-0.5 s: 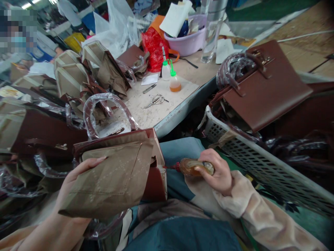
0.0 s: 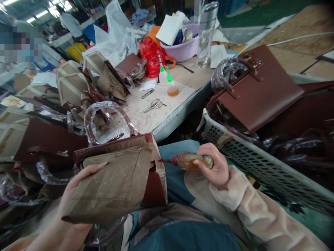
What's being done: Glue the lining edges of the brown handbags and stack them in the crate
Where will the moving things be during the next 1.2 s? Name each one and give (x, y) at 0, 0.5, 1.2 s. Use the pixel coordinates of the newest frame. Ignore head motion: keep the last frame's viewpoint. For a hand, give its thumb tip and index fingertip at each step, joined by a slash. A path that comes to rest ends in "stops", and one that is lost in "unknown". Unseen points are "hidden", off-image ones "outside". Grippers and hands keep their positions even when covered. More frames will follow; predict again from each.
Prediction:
amber glue bottle with red nozzle: (191, 162) (190, 163) (190, 146)
right hand: (195, 160)/(197, 157) (194, 160)/(196, 158) (195, 146)/(198, 142)

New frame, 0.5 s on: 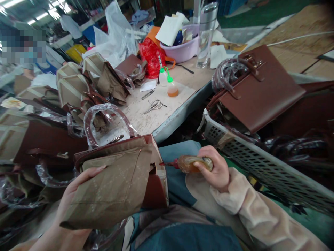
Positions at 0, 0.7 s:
amber glue bottle with red nozzle: (192, 165) (191, 148)
right hand: (195, 162)/(197, 159) (196, 147)/(199, 144)

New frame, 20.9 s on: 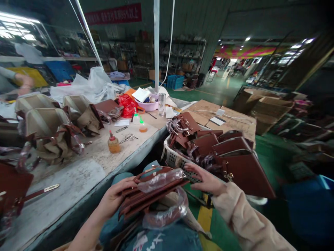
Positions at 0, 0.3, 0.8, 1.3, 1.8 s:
brown handbag with plastic-wrapped handles: (152, 190) (145, 187) (155, 190) (155, 199) (153, 195)
left hand: (131, 187)/(137, 186) (115, 181)/(118, 168) (162, 184)/(165, 183) (164, 199)/(165, 199) (177, 200)/(177, 201)
right hand: (188, 186)/(184, 168) (169, 181)/(171, 166) (171, 192)/(173, 180) (174, 202)/(174, 181) (175, 202)/(174, 185)

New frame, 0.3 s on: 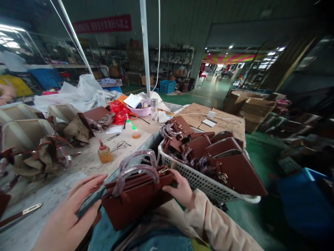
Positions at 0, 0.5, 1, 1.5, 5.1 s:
brown handbag with plastic-wrapped handles: (138, 197) (148, 199) (148, 209) (147, 204) (127, 234)
left hand: (105, 194)/(108, 179) (153, 194)/(158, 191) (158, 209)/(159, 208) (172, 208)/(172, 209) unknown
right hand: (163, 187)/(166, 171) (166, 200)/(167, 187) (169, 210)/(168, 187) (171, 210)/(168, 192) (145, 218)/(137, 232)

